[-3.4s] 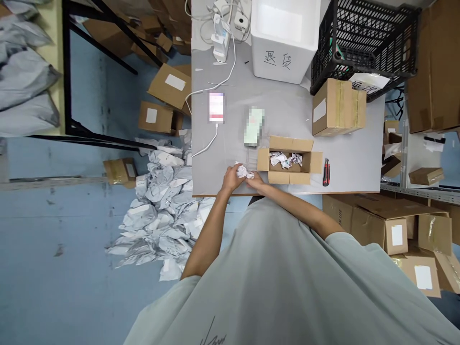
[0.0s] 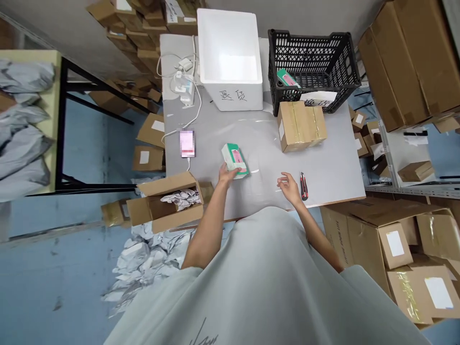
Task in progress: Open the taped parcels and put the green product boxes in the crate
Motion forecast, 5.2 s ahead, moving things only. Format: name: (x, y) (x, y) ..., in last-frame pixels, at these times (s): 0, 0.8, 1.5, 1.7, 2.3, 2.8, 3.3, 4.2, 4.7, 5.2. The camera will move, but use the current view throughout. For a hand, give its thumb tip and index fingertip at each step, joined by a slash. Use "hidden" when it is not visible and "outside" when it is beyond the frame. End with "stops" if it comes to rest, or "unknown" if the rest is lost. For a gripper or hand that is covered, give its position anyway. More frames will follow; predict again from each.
green product box: (245, 169) (271, 184) (282, 181) (282, 180) (278, 179) (281, 179) (279, 177) (275, 178) (271, 182) (267, 178)
right hand: (277, 180)/(279, 174) (283, 176)/(282, 162) (296, 176)/(290, 165) (292, 175)/(291, 162) (295, 174)/(286, 164) (292, 172)/(294, 158) (298, 169)/(294, 157) (294, 169)/(288, 158) (283, 173)/(284, 160) (273, 171)/(277, 157)

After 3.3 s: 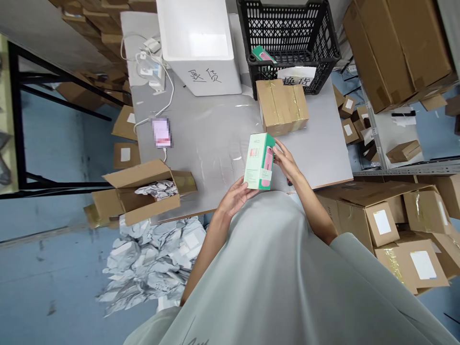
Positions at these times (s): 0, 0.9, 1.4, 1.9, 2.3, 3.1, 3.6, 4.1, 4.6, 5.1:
green product box: (259, 162) (256, 164) (252, 168) (247, 163) (238, 161) (233, 164) (234, 165) (237, 161) (259, 158) (269, 91)
left hand: (249, 183)/(252, 174) (240, 181)/(249, 177) (242, 182)/(244, 174) (223, 180)/(230, 169) (211, 181)/(222, 172) (208, 177)/(223, 176) (208, 181)/(218, 171) (227, 184)/(218, 164) (236, 167)/(244, 157) (272, 93)/(263, 88)
right hand: (271, 146)/(270, 137) (266, 147)/(264, 139) (256, 153)/(260, 142) (241, 149)/(251, 137) (232, 149)/(244, 136) (227, 150)/(237, 140) (223, 150)/(233, 132) (219, 173)/(232, 161) (248, 167)/(257, 156) (281, 99)/(281, 96)

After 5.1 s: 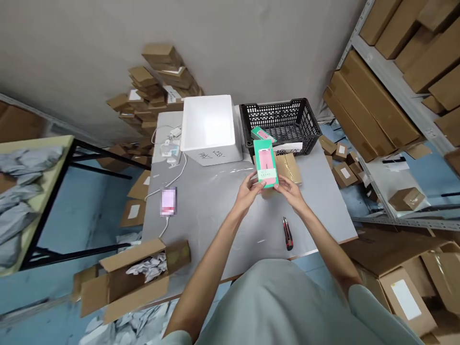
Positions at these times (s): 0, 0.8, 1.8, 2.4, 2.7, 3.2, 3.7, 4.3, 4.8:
open cardboard box: (133, 278) (133, 278) (133, 278) (133, 278) (133, 278) (133, 278) (133, 278) (140, 278) (87, 312)
crumpled packing paper: (141, 268) (141, 268) (141, 268) (141, 268) (141, 268) (141, 268) (141, 268) (135, 282) outside
green product box: (266, 164) (275, 128) stops
flat taped cardboard parcel: (290, 169) (288, 169) hidden (295, 216) (249, 240) (236, 243) (227, 245) (235, 247) (235, 247)
left hand: (265, 181)/(259, 171) (258, 162)/(256, 159) (273, 203)/(271, 194) (241, 239)/(242, 231) (216, 251)/(216, 242) (215, 260)/(215, 248) (208, 264)/(207, 254) (101, 325)/(89, 325) outside
right hand: (273, 185)/(274, 176) (285, 154)/(287, 154) unknown

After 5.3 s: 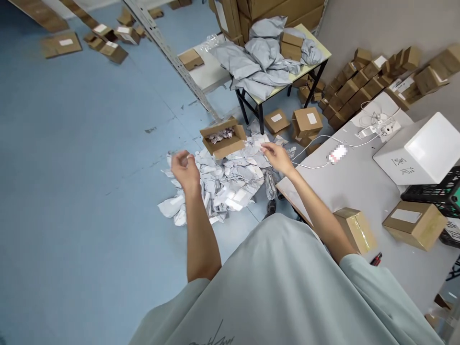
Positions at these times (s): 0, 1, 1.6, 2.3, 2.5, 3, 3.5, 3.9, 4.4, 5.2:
flat taped cardboard parcel: (356, 231) (356, 231) (359, 228) (377, 237) (374, 234) (369, 228) (365, 234) (356, 232) (358, 234) (372, 231)
right hand: (261, 148)/(259, 146) (364, 252)/(369, 249) (366, 242)/(367, 232) (402, 248)/(382, 238) (404, 252)/(381, 238) (387, 247)/(365, 242) (382, 248)/(371, 241) (374, 240)/(364, 238) (381, 247)/(370, 242) (388, 243)/(377, 236)

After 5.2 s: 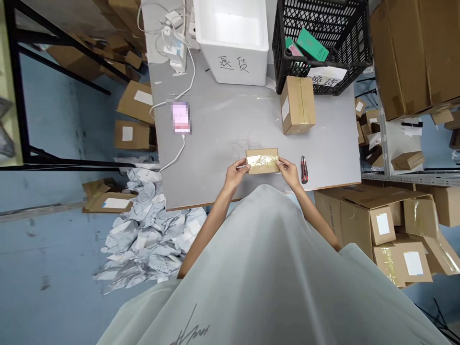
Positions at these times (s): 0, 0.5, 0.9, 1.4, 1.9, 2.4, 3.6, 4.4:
flat taped cardboard parcel: (262, 161) (262, 155) (260, 165) (260, 168) (260, 160) (260, 160) (258, 170) (255, 167)
left hand: (251, 164)/(248, 159) (250, 165)/(247, 159) (254, 178)/(251, 176) (242, 152)/(250, 155) (247, 164)/(246, 160) (248, 163)/(245, 160) (247, 179)/(247, 173) (247, 180)/(248, 184)
right hand: (275, 161)/(274, 157) (272, 164)/(273, 159) (270, 176)/(271, 175) (271, 153)/(267, 155) (277, 162)/(272, 158) (274, 162)/(273, 158) (268, 182)/(270, 176) (271, 161)/(267, 155)

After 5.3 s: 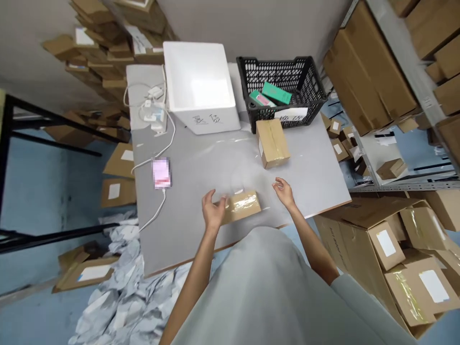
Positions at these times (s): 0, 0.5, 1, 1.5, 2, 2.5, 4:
flat taped cardboard parcel: (241, 205) (241, 205) (241, 205) (241, 205) (241, 205) (227, 212) (236, 209)
tall taped cardboard parcel: (272, 143) (273, 140) (293, 143) stops
red and black utility knife: (292, 199) (292, 199) (292, 199) (292, 199) (280, 192) (227, 209) (222, 212)
left hand: (225, 195)/(216, 189) (272, 160)/(266, 154) (297, 166)/(292, 157) (260, 189)/(260, 181) (220, 216)/(214, 204) (223, 219)/(219, 203) (224, 217)/(221, 203)
right hand: (272, 182)/(274, 178) (284, 156)/(282, 154) (303, 157)/(301, 156) (291, 186)/(295, 183) (278, 195)/(279, 189) (240, 207)/(235, 206) (228, 212)/(225, 213)

